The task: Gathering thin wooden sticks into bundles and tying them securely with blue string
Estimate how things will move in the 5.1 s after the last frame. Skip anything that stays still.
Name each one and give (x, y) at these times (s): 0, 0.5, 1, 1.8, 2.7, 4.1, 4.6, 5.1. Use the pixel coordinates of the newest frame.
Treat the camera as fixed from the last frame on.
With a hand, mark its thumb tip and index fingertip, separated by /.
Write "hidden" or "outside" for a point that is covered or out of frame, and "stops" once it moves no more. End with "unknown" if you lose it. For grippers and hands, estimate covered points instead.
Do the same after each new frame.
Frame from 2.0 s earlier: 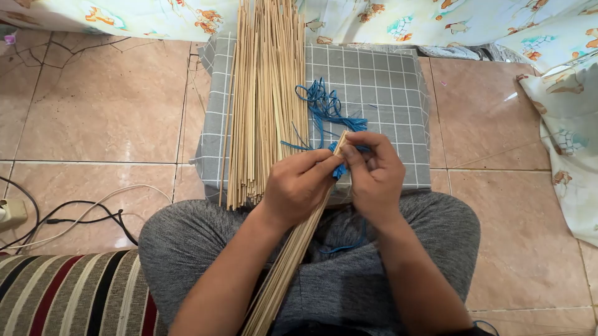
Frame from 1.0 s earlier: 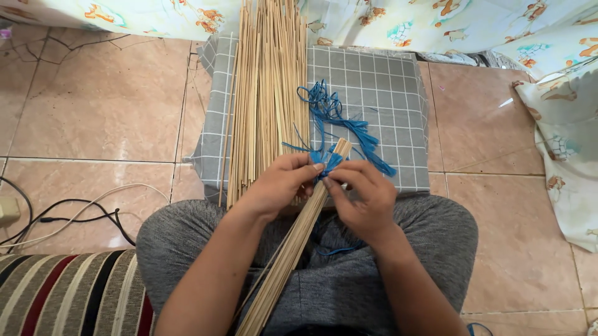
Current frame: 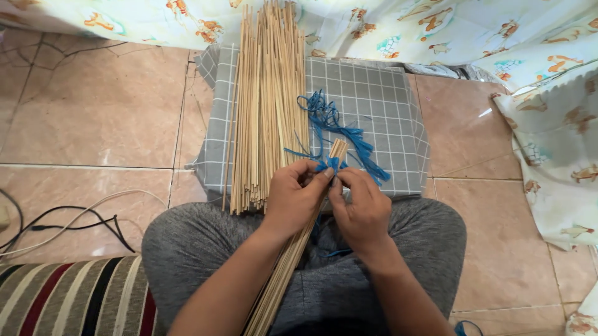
bundle of thin wooden sticks: (291, 254) (289, 259) (290, 260) (290, 258) (289, 254) (420, 112) (427, 94) (383, 96)
blue tying string: (330, 165) (327, 171) (329, 172) (331, 174) (326, 178) (482, 208) (448, 179) (389, 164)
left hand: (332, 171)/(332, 176) (330, 174)/(326, 175) (332, 175)/(329, 175) (327, 168)/(325, 170) (312, 158)/(316, 168) (224, 126)/(226, 112) (241, 134)/(243, 115) (242, 138)/(238, 115)
right hand: (336, 175)/(336, 172) (339, 179)/(337, 185) (340, 177)/(343, 187) (345, 178)/(346, 160) (354, 192)/(355, 160) (469, 213)/(477, 202) (431, 171)/(448, 155) (382, 163)/(396, 150)

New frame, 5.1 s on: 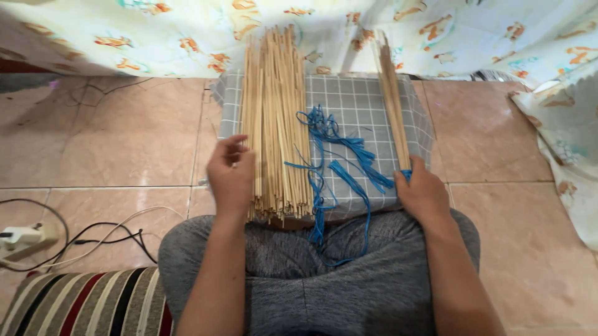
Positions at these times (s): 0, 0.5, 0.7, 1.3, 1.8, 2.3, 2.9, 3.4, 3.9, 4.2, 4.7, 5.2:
bundle of thin wooden sticks: (393, 107) (396, 108) (397, 108) (398, 119) stops
bundle of thin wooden sticks: hidden hidden hidden hidden hidden hidden hidden (255, 122) (253, 124) (257, 124) (255, 125) (242, 121)
loose blue strings: (327, 154) (327, 154) (327, 154) (327, 154) (341, 156) (336, 154) (334, 148) (331, 143) stops
left hand: (252, 157)/(248, 137) (257, 153)/(236, 142) (263, 158)/(238, 145) (264, 158)/(242, 145) (273, 158)/(248, 147) (272, 160)/(245, 151) (262, 149)/(246, 154) (266, 149)/(246, 146) (258, 143)/(244, 143) (266, 142)/(250, 145) (261, 140)/(248, 143) (252, 136)/(250, 145)
right hand: (397, 174)/(412, 160) (393, 174)/(412, 159) (396, 173)/(411, 162) (325, 186)/(331, 161) (348, 192)/(347, 189) (328, 198)/(333, 201) (333, 190)/(334, 185) (317, 190)/(319, 174) (318, 189)/(320, 175) (320, 188)/(321, 175) (322, 187)/(323, 173) (329, 183)/(331, 160)

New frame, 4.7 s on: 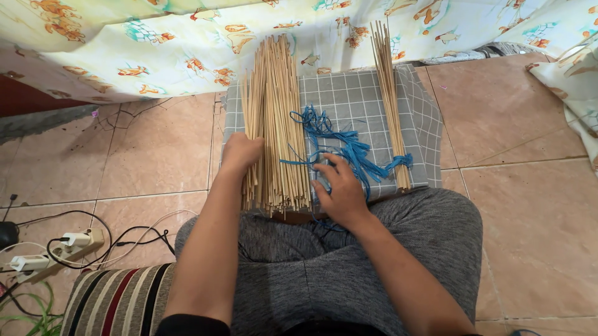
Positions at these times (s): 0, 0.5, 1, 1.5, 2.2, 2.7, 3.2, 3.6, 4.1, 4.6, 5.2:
bundle of thin wooden sticks: (252, 129) (237, 126) (230, 115) (187, 85) (234, 81) (210, 89) (240, 79) (213, 87) (223, 82) (221, 83) (323, 78)
left hand: (259, 142)/(249, 146) (247, 139)/(248, 147) (249, 148)/(248, 158) (225, 119)/(223, 134) (245, 122)/(238, 137) (239, 124)/(234, 135) (249, 126)/(240, 137) (240, 121)/(240, 135) (240, 125)/(242, 140) (243, 123)/(248, 140) (317, 174)/(306, 192)
right hand: (315, 180)/(315, 166) (322, 175)/(321, 153) (325, 177)/(324, 154) (321, 177)/(322, 161) (318, 178)/(319, 163) (320, 178)/(321, 162) (320, 178)/(320, 164) (320, 179)/(320, 167) (321, 180)/(320, 168) (321, 178)/(321, 169) (299, 154)/(335, 95)

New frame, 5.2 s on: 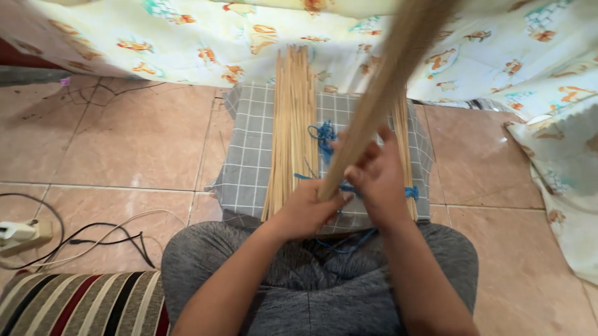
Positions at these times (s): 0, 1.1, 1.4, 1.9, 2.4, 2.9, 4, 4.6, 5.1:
bundle of thin wooden sticks: (376, 103) (455, 93) (475, 101) (438, 112) (443, 140) (414, 127) (351, 133) (360, 136) (280, 131)
left hand: (346, 195)/(333, 212) (313, 165)/(312, 164) (314, 166)/(313, 164) (342, 174)/(335, 146) (367, 240)/(369, 207) (362, 240)/(365, 238) (351, 202)/(339, 210) (355, 216)/(356, 211) (310, 167)/(313, 177)
right hand: (344, 175)/(381, 121) (403, 119)/(406, 112) (417, 108)/(421, 102) (400, 112)/(391, 110) (401, 159)/(390, 147) (354, 169)/(351, 164) (334, 148)/(359, 115) (328, 163)/(327, 142) (343, 155)/(345, 142)

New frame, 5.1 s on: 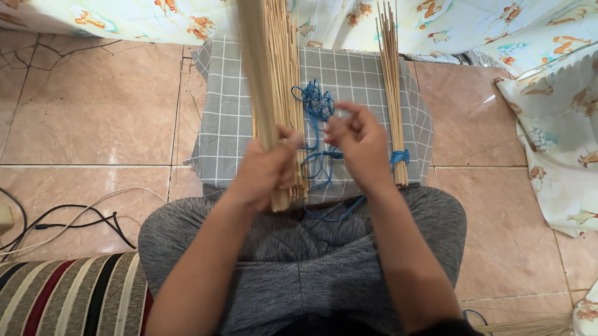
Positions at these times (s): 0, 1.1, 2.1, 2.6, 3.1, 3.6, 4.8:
bundle of thin wooden sticks: (262, 93) (393, 88) (372, 107) (368, 109) (365, 108) (363, 107) (375, 102)
few thin wooden sticks: hidden hidden (255, 102) (253, 96) (256, 98) (257, 97) (345, 106)
left hand: (297, 134)/(300, 145) (344, 202)/(344, 194) (264, 138)/(259, 140) (254, 129)/(254, 128) (261, 128)/(261, 129) (259, 127)/(262, 128) (348, 168)/(345, 165)
right hand: (333, 119)/(335, 105) (314, 159)/(305, 157) (343, 169)/(333, 151) (341, 169)/(333, 152) (339, 171)/(332, 153) (338, 169)/(330, 152) (346, 139)/(330, 134)

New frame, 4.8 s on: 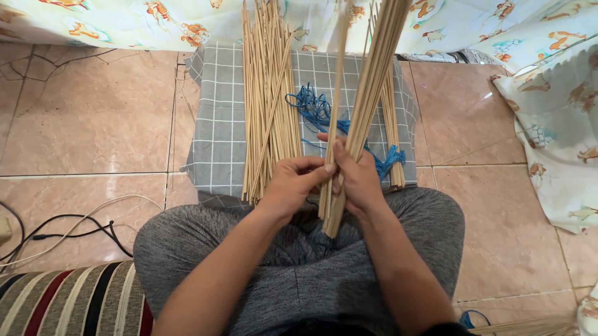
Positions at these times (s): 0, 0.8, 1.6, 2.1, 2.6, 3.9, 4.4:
bundle of thin wooden sticks: (366, 103) (383, 103) (409, 100) (422, 88) (468, 77) (446, 58) (432, 57)
few thin wooden sticks: (335, 107) (378, 108) hidden hidden hidden hidden hidden
left hand: (340, 170)/(337, 167) (348, 168)/(338, 156) (346, 194)/(355, 173) (352, 193)/(349, 191) (328, 165)/(316, 126) (298, 146)/(301, 139) (298, 144)/(302, 142)
right hand: (337, 141)/(322, 136) (346, 124)/(335, 152) (351, 130)/(363, 103) (356, 117)/(359, 106) (403, 70)/(416, 64) (404, 59)/(402, 50) (382, 71)/(381, 69)

